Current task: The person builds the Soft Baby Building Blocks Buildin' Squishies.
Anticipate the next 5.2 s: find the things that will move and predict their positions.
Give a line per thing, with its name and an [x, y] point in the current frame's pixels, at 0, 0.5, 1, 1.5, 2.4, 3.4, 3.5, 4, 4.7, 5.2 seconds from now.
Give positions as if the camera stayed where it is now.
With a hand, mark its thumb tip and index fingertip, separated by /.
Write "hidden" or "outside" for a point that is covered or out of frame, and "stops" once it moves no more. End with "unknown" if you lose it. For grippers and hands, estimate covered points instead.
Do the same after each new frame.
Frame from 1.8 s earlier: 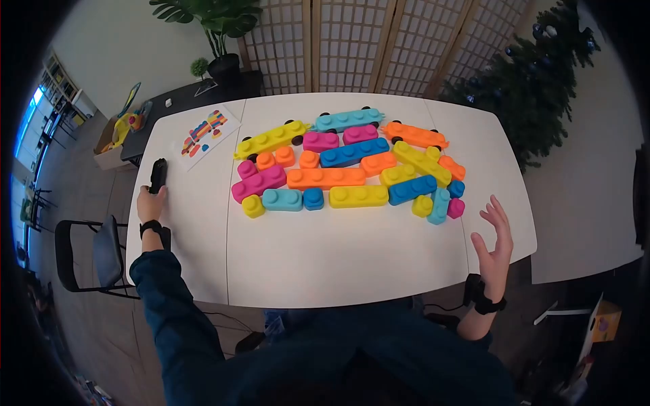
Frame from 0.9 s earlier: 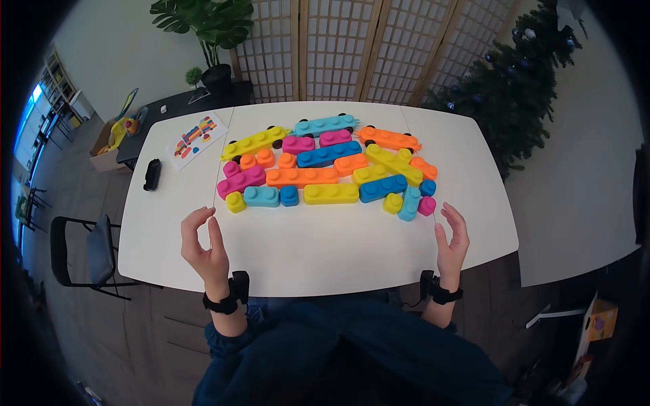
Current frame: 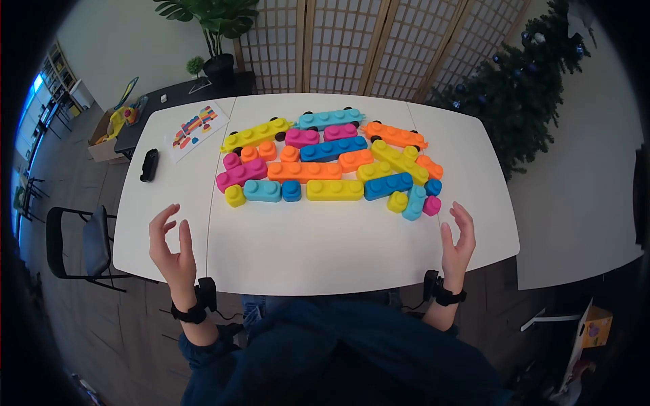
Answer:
yellow wheeled base: [256, 133] [256, 133] [256, 133] [288, 162] [337, 229] stops
pink one-stud block: [231, 160] [231, 160] [231, 160] [231, 160] [231, 160] [231, 160] [231, 160] [228, 159] [303, 223] [305, 226]
left hand: [180, 219]/[172, 204] [234, 140]/[233, 122] [238, 151]/[235, 134] [260, 182]/[259, 153] [310, 244]/[309, 215] [254, 195]/[250, 175] [236, 168]/[233, 153] [227, 161]/[223, 150] [303, 230]/[305, 213] [307, 235]/[309, 216]
right hand: [444, 221]/[453, 206] [438, 220]/[447, 204] [436, 220]/[443, 205] [418, 214]/[430, 193] [364, 236]/[365, 213] [365, 233]/[363, 215] stops

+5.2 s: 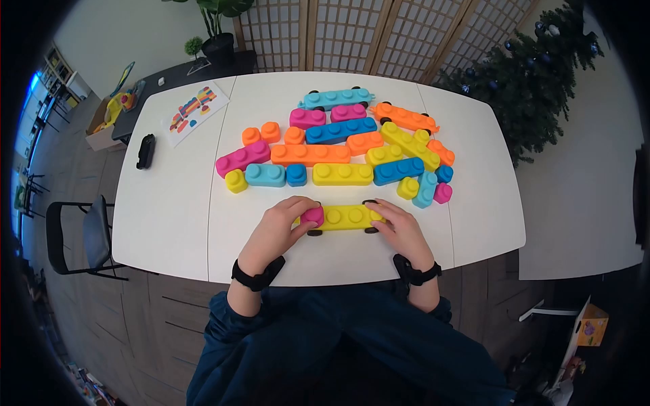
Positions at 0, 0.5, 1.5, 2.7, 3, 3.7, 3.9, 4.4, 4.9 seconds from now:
pink three-stud block: [243, 158] [243, 158] [291, 157] [354, 204] stops
yellow one-stud block: [236, 181] [236, 181] [236, 181] [236, 181] [236, 181] [237, 180] [237, 179] [325, 198] [327, 201]
left hand: [314, 224]/[315, 204] [300, 211]/[298, 187] [264, 170]/[261, 149] [310, 212]/[312, 188] [310, 214]/[312, 189] [264, 183]/[260, 159] [237, 189]/[230, 168] [325, 209]/[325, 182] [311, 205]/[309, 172]
right hand: [373, 221]/[368, 202] [373, 222]/[368, 201] [379, 210]/[390, 176] [370, 215]/[365, 190] [370, 215]/[365, 189] [376, 209]/[376, 188] [374, 209]/[375, 188] [368, 209]/[369, 188] [368, 210]/[368, 188]

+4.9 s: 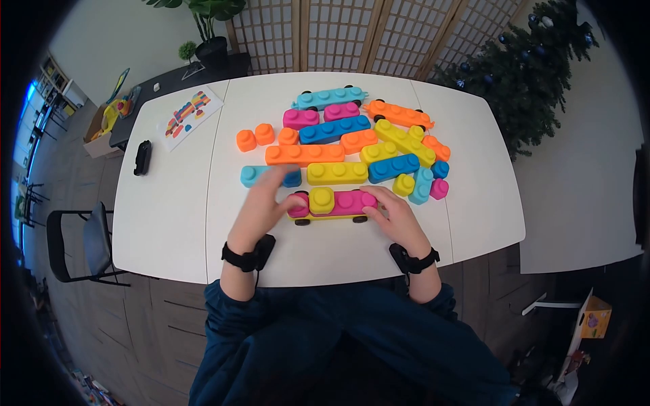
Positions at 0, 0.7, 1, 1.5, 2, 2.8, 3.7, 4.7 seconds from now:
light blue two-stud block: [257, 176] [302, 174] [350, 192] [363, 195] [361, 197] [361, 198] [359, 200] [363, 204]
yellow one-stud block: [403, 185] [403, 185] [403, 185] [403, 185] [403, 185] [403, 185] [403, 185] [354, 190]
left hand: [306, 205]/[302, 171] [293, 190]/[288, 160] [338, 208]/[339, 171] [321, 213]/[318, 184] [320, 212]/[315, 183] [319, 212]/[314, 183] [327, 211]/[322, 182] [322, 205]/[319, 185]
right hand: [364, 208]/[363, 186] [369, 204]/[374, 169] [363, 206]/[360, 175] [376, 205]/[373, 180] [374, 209]/[369, 184] [373, 210]/[369, 185] [363, 210]/[359, 186] [360, 191]/[362, 172]

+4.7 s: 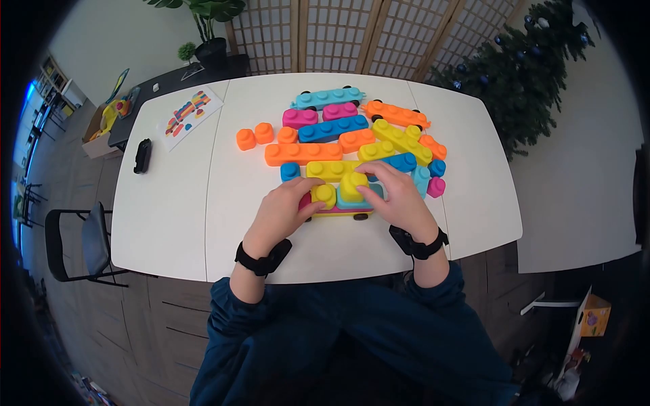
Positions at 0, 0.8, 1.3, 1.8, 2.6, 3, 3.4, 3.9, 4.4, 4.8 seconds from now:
yellow wheeled base: [333, 214] [332, 214] [335, 214] [334, 214] [333, 217] [321, 217] [321, 215] [320, 216] [322, 216] [326, 216]
pink one-stud block: [305, 201] [305, 202] [286, 197] [284, 197] [279, 196] [289, 201] [288, 201] [288, 200] hidden hidden
pink three-stud block: [345, 210] [343, 211] [343, 210] hidden hidden [333, 213] [331, 212] [332, 212] hidden hidden
yellow one-stud block: [324, 196] [323, 196] [322, 199] [319, 198] [312, 200] [312, 198] [310, 199] [311, 198] [306, 196] [310, 202]
light blue two-stud block: [363, 199] [365, 197] [361, 198] [359, 198] [356, 199] [347, 198] stops
yellow one-stud block: [353, 186] [349, 191] [343, 190] [341, 192] [336, 195] [256, 165] [249, 168] stops
orange one-stud block: [246, 139] [246, 139] [246, 139] [246, 139] [246, 139] [246, 139] [246, 139] [244, 133] [326, 189] [328, 193]
left hand: [321, 202]/[318, 181] [321, 203]/[318, 181] [343, 207]/[340, 172] [338, 207]/[333, 176] [330, 210]/[327, 178] [260, 174]/[246, 154] [248, 164]/[236, 144] [248, 142]/[242, 125] [326, 206]/[329, 171] [331, 209]/[329, 178]
right hand: [359, 187]/[361, 168] [354, 195]/[355, 175] [346, 195]/[348, 173] [346, 200]/[345, 174] [340, 210]/[338, 176] [343, 207]/[338, 181] [341, 208]/[337, 181] [352, 211]/[355, 179] [346, 211]/[349, 181] [345, 211]/[347, 180]

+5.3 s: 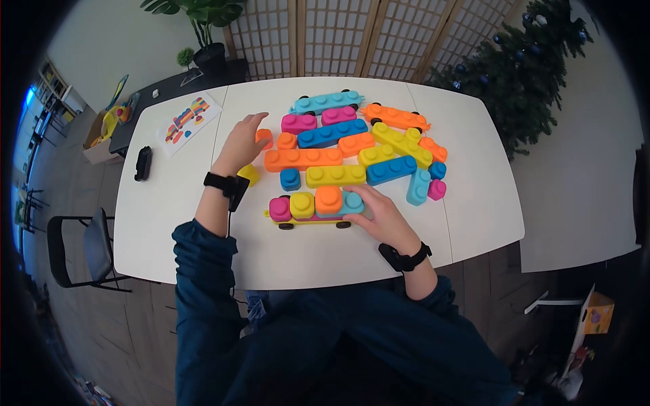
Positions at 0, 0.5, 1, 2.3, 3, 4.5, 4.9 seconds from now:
yellow wheeled base: [321, 224] [317, 225] [317, 225] [321, 224] [253, 136] stops
pink one-stud block: hidden [280, 209] hidden [288, 214] [224, 136] [223, 144] [223, 144]
pink three-stud block: hidden [329, 221] [329, 221] [330, 220] [257, 126] stops
yellow one-stud block: [306, 206] [303, 205] hidden [301, 208] [232, 125] stops
light blue two-stud block: [343, 207] [343, 210] [343, 210] [342, 215] [258, 114] stops
orange one-stud block: [327, 200] [328, 201] [328, 201] [328, 201] [246, 104] stops
orange one-stud block: [264, 138] [289, 132] [352, 183] [355, 199] [263, 94] stops
light blue wheeled base: [326, 101] [326, 101] [326, 101] [326, 101] [326, 101] [317, 105] [341, 93]
left hand: [268, 135]/[267, 112] [290, 140]/[291, 112] [345, 202]/[346, 161] [297, 227]/[297, 199] [238, 146]/[227, 127] [271, 199]/[264, 179] [262, 197]/[251, 175]

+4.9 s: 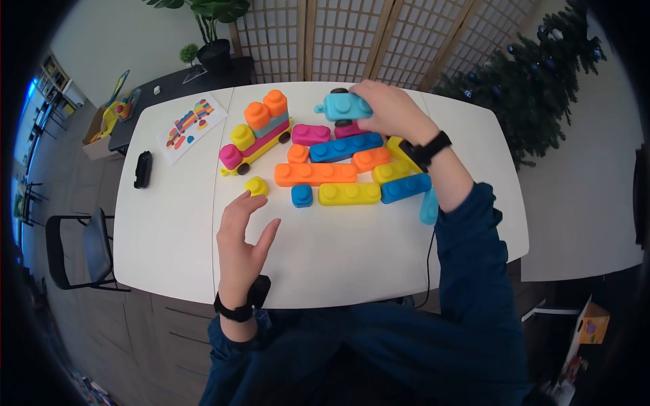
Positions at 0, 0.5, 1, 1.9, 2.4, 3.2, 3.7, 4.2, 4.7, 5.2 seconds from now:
light blue wheeled base: [361, 107] [345, 231] [352, 228] [352, 224] [353, 224] [354, 235] [354, 235] [351, 238] stops
orange four-stud block: [316, 174] [316, 174] [316, 174] [316, 174] [315, 174] [357, 216] [354, 223] stops
left hand: [275, 222]/[264, 199] [318, 253]/[312, 209] [327, 247]/[327, 216] [321, 242]/[319, 213] [316, 230]/[317, 214] [316, 221]/[308, 193] [316, 228]/[313, 209] [318, 227]/[314, 206] [313, 224]/[314, 210] [302, 202]/[306, 182]
right hand: [362, 119]/[356, 94] [344, 244]/[335, 223] [371, 238]/[366, 212] [388, 223]/[389, 206] [346, 174]/[348, 162] [395, 217]/[400, 204] [387, 223]/[391, 210] stops

